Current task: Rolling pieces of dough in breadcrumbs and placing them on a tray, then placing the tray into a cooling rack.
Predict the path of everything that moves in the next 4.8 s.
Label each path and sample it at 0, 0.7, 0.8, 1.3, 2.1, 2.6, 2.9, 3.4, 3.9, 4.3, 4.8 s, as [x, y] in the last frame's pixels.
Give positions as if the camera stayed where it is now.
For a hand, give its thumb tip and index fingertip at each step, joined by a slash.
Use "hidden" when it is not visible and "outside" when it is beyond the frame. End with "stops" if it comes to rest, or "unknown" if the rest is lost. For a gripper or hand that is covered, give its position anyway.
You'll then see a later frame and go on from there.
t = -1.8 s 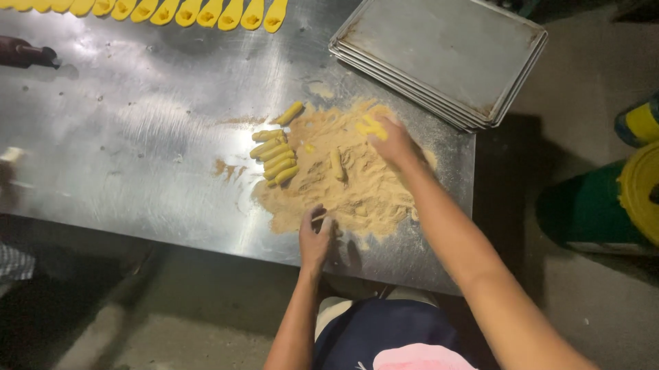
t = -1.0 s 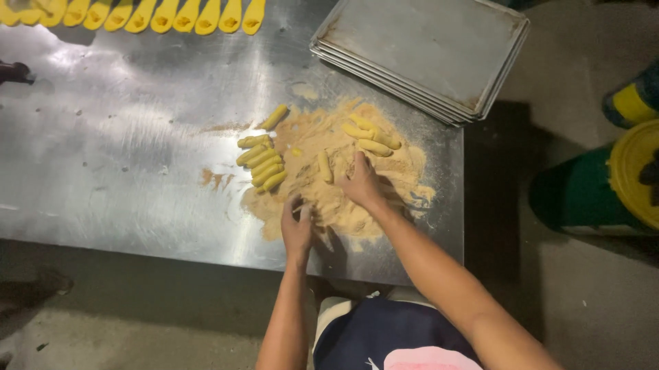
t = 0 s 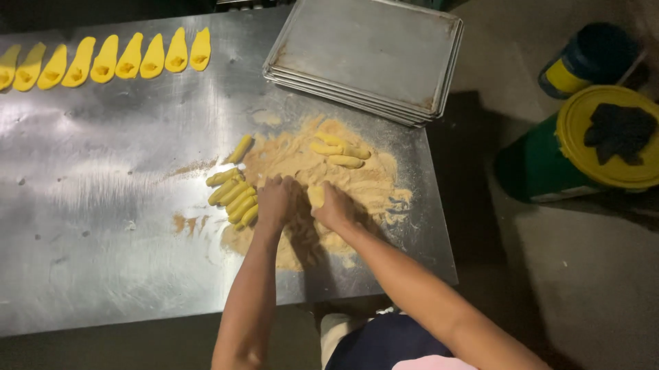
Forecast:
pair of yellow dough rolls: [315, 194] [310, 181] [313, 182] [318, 145] [316, 157] stops
bunch of yellow dough rolls: [243, 208] [243, 208] [243, 208] [243, 208] [243, 208] [243, 208] [243, 208] [238, 207] [256, 208] [296, 197] [319, 205]
left hand: [294, 188]/[291, 183] [297, 193]/[300, 183] [303, 195]/[303, 184] [309, 221]/[303, 203] [292, 272]/[287, 259] [300, 270]/[296, 256] [267, 267]/[261, 253] [239, 236]/[227, 223] [245, 219]/[239, 211] [278, 204]/[276, 193] [293, 215]/[280, 198]
right hand: [318, 210]/[325, 187] [315, 194]/[319, 173] [311, 192]/[321, 172] [313, 157]/[322, 134] [357, 190]/[362, 174] [303, 217]/[298, 198] [304, 208]/[300, 191] [241, 222]/[224, 190] [254, 224]/[239, 196] [284, 207]/[291, 186] [342, 198]/[346, 183]

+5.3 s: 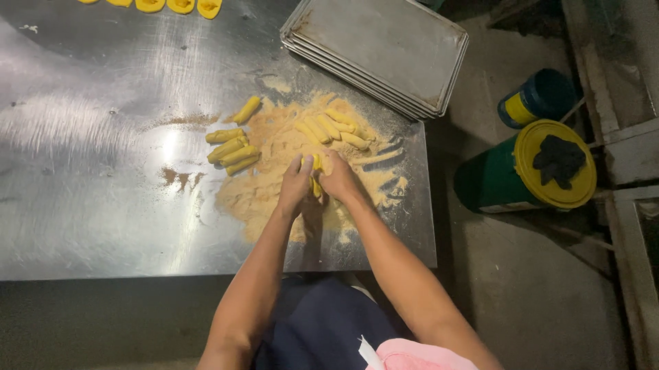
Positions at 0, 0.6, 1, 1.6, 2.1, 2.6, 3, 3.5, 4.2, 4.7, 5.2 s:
bunch of yellow dough rolls: [316, 173] [303, 170] [301, 168] [302, 172] [304, 169] [306, 173] [302, 173] [303, 169] [311, 165] [385, 164] [369, 168]
left hand: [309, 158]/[304, 155] [301, 170]/[291, 162] [295, 175]/[287, 165] [290, 177]/[284, 167] [290, 175]/[282, 168] [296, 179]/[284, 166] [288, 181]/[279, 173] [292, 162]/[292, 159] [299, 148]/[301, 141] [246, 180]/[252, 174] [272, 203]/[270, 183]
right hand: [315, 171]/[324, 148] [311, 172]/[319, 159] [304, 174]/[312, 161] [300, 183]/[314, 162] [307, 171]/[311, 158] [311, 163]/[312, 153] [314, 167]/[318, 153] [314, 157]/[312, 150] [306, 167]/[299, 161] [373, 159]/[379, 153] [308, 188]/[316, 161]

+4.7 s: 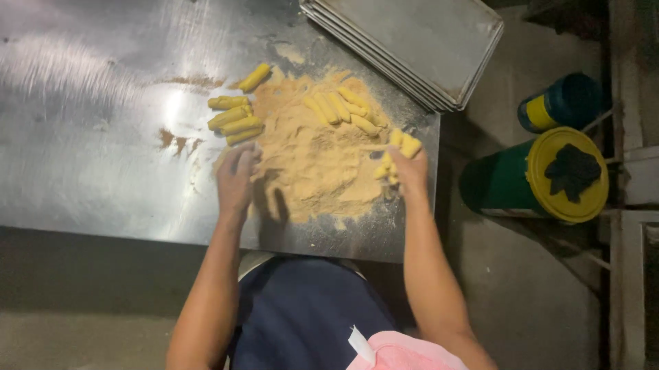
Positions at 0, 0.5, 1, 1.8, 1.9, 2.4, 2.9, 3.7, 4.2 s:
bunch of yellow dough rolls: [398, 154] [385, 152] stops
yellow dough roll: hidden hidden [278, 166] [293, 168] [308, 158] [410, 152] [404, 126] stops
bunch of yellow dough rolls: [235, 118] [235, 118] [235, 118] [235, 118] [235, 118] [235, 118] [235, 118] [235, 118] [262, 129]
left hand: [252, 154]/[259, 148] [276, 180]/[277, 159] [284, 171]/[274, 167] [277, 150]/[287, 143] [282, 149]/[293, 144] [294, 174]/[301, 167] [292, 195]/[297, 187] [225, 159]/[226, 153] [228, 174]/[232, 165]
right hand: [387, 147]/[393, 142] [315, 170]/[326, 142] [293, 180]/[284, 156] [297, 175]/[297, 147] [303, 168]/[310, 143] [402, 158]/[412, 141] [404, 155]/[406, 144] [259, 132]/[245, 102] [257, 143]/[264, 125]

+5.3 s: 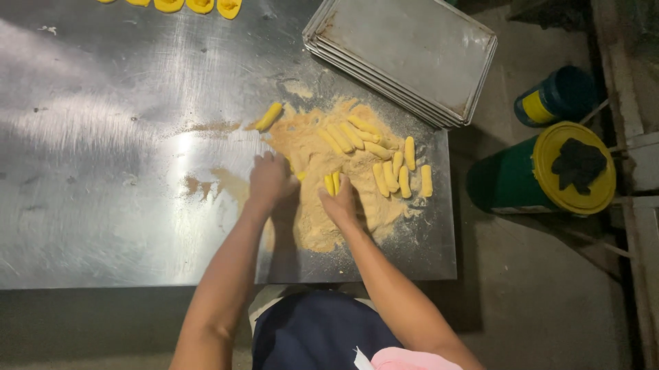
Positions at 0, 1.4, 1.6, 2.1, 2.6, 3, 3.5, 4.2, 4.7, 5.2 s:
bunch of yellow dough rolls: [317, 182] [309, 171] [313, 151] [299, 172] [300, 162] [296, 169] [305, 168] [299, 159] [307, 163] [289, 163]
left hand: [296, 176]/[280, 162] [293, 150]/[292, 143] [306, 153]/[300, 143] [286, 138]/[284, 126] [290, 163]/[275, 151] [271, 162]/[262, 150] [292, 177]/[281, 163] [276, 151]/[278, 162] [286, 160]/[280, 160] [278, 164]/[278, 157]
right hand: [322, 190]/[344, 173] [338, 163]/[346, 148] [319, 160]/[329, 138] [304, 187]/[309, 164] [311, 167]/[317, 156] [317, 184]/[326, 166] [315, 174]/[326, 163] [308, 164]/[310, 148] [305, 165]/[318, 153] [296, 172]/[321, 145]

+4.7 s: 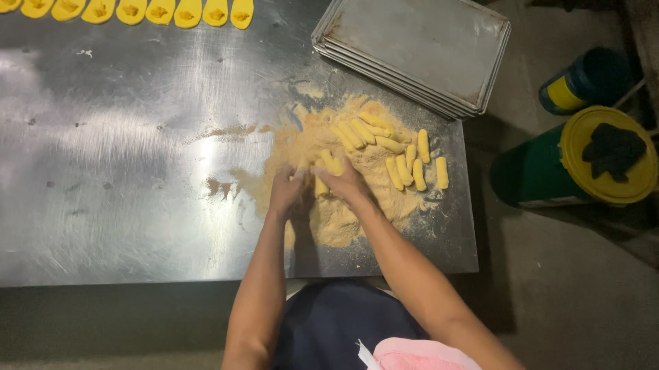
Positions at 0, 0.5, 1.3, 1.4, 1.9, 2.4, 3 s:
bunch of yellow dough rolls: [322, 170] [305, 171] [371, 148] [380, 136] [385, 148] stops
left hand: [301, 168]/[296, 168] [292, 172]/[292, 166] [361, 141]/[366, 143] [368, 135]/[372, 135] [299, 131]/[328, 134] [245, 140]/[254, 132] [267, 123]/[292, 121]
right hand: [318, 172]/[331, 159] [310, 179]/[333, 151] [373, 157]/[390, 145] [390, 147]/[404, 138] [346, 147]/[345, 129] [317, 150]/[310, 117] [326, 139]/[335, 122]

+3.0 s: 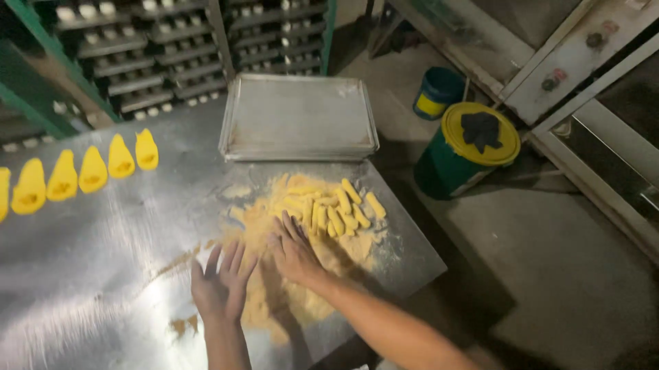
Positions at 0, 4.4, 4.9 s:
left hand: [204, 258]/[227, 243] [477, 252]/[468, 262] [471, 224]/[462, 229]
right hand: [264, 246]/[266, 225] [465, 105]/[463, 109] [445, 130]/[438, 135]

